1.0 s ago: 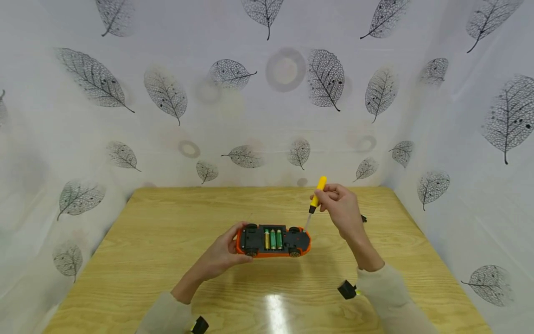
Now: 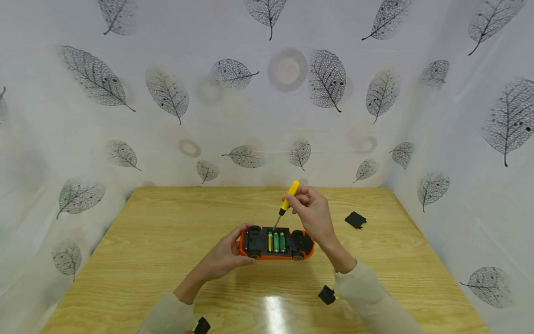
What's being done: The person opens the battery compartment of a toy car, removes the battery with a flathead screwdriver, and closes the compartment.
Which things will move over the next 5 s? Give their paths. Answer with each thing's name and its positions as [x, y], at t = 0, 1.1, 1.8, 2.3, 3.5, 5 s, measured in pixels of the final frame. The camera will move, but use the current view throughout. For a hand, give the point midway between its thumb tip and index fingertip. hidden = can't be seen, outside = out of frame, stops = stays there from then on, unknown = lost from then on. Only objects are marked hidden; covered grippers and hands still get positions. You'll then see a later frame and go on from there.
yellow-handled screwdriver: [286, 203] [281, 205] [284, 205] [294, 210] [290, 238] [300, 219]
right hand: [287, 196] [281, 197] [285, 195] [296, 202] [291, 238] [304, 217]

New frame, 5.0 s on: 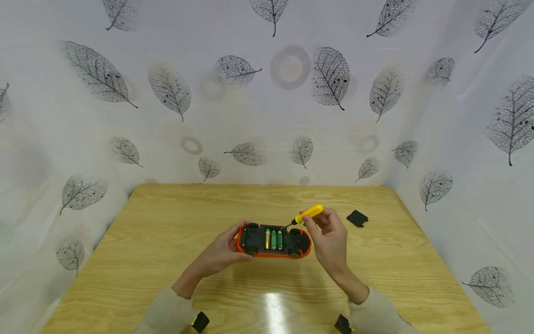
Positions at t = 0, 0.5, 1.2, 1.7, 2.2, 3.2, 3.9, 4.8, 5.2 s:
yellow-handled screwdriver: [302, 217] [300, 218] [293, 208] [292, 205] [296, 203] [338, 196] [356, 207] [357, 221] [353, 226]
right hand: [306, 216] [301, 215] [294, 202] [292, 195] [297, 193] [342, 185] [358, 196] [360, 210] [354, 215]

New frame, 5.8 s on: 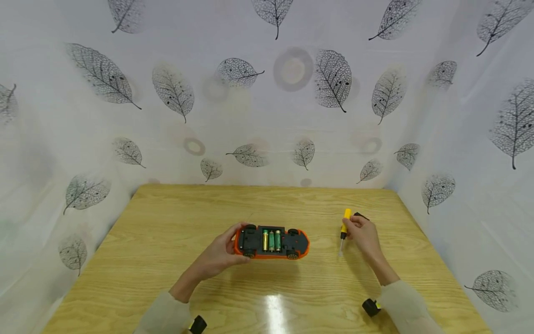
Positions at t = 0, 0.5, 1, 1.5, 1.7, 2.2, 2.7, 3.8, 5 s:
right hand: [345, 220] [339, 220] [337, 221] [333, 223] [332, 225] [331, 226] [332, 223] [323, 211] [275, 230]

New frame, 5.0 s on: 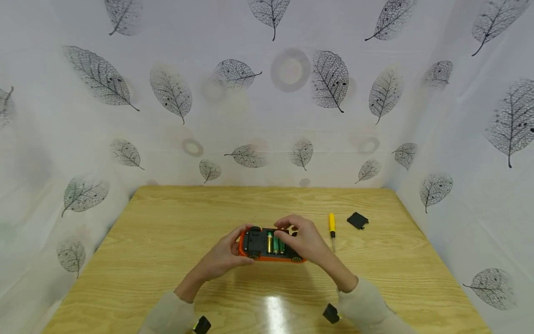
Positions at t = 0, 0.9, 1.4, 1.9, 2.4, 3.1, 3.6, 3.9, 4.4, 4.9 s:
orange toy car: [276, 244] [276, 246] [276, 248] [275, 245] [273, 245] [269, 240] stops
gold and green battery: [270, 242] [271, 244] [272, 246] [272, 241] [272, 243] [312, 220] [349, 216] [362, 221] [368, 231] [369, 242]
green battery: [276, 243] [276, 249] [278, 252] hidden hidden [269, 240] stops
left hand: [255, 244] [256, 245] [257, 247] [256, 244] [255, 244] [249, 241] [246, 240] stops
right hand: [274, 230] [270, 239] [270, 242] [270, 240] [267, 244] [313, 215] [350, 210] [362, 214] [369, 224] [369, 234]

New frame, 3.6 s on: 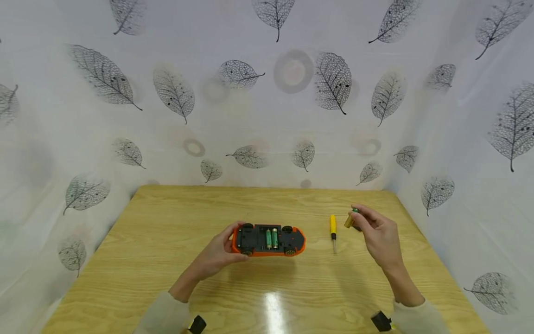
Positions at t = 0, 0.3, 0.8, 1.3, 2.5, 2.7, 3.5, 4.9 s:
gold and green battery: [350, 218] [364, 223] [369, 233] [370, 244] [367, 252] [368, 252] [368, 252] hidden
right hand: [352, 211] [364, 216] [371, 226] [370, 236] [365, 246] [364, 246] [365, 243] [324, 227]

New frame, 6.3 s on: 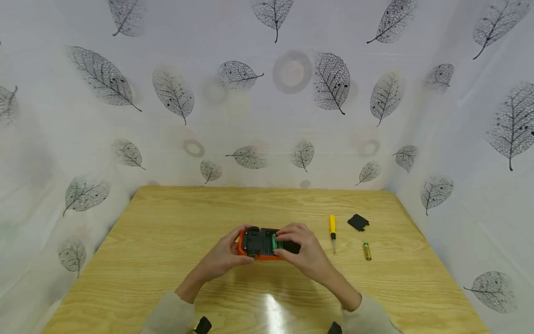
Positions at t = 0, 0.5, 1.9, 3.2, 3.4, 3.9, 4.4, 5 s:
green battery: [275, 242] [275, 243] [274, 244] [322, 214] [337, 214] [363, 219] [374, 228] [379, 238]
right hand: [274, 247] [274, 248] [271, 251] [324, 209] [339, 209] [363, 213] [375, 222] [380, 233]

